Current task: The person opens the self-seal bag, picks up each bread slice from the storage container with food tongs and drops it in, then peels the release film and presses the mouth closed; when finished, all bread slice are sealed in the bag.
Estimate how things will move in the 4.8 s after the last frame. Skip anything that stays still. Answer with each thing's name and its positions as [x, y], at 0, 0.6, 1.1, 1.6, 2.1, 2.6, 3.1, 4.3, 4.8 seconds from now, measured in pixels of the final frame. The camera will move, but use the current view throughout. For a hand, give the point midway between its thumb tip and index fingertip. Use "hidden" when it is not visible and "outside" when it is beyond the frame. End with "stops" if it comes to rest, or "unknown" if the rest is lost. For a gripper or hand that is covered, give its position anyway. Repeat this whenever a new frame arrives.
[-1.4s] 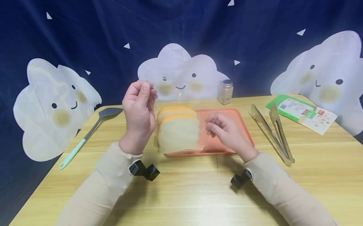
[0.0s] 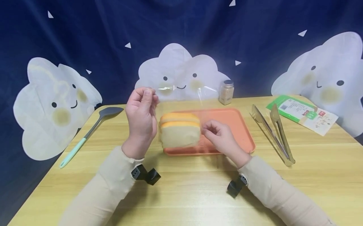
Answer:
left hand: [148, 90] [149, 89] [147, 88] [144, 90] [146, 101] [149, 107] [150, 110] [151, 113] [149, 110]
right hand: [202, 131] [200, 127] [207, 113] [210, 106] [215, 102] [221, 101] [227, 98] [234, 104] [243, 102]

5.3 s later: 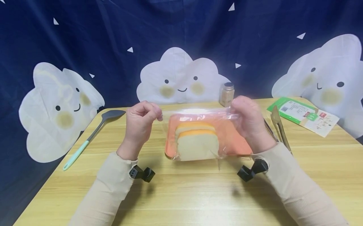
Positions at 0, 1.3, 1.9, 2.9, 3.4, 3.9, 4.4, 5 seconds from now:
left hand: [158, 112] [177, 112] [183, 121] [175, 118] [146, 113] [133, 116] [149, 113] [150, 113]
right hand: [233, 104] [242, 111] [242, 112] [237, 113] [210, 107] [190, 110] [165, 117] [179, 125]

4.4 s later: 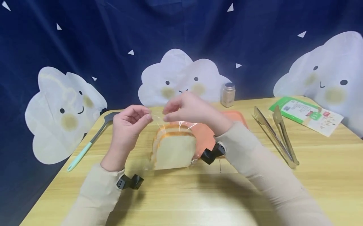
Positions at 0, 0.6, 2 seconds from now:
right hand: [164, 118] [179, 125] unknown

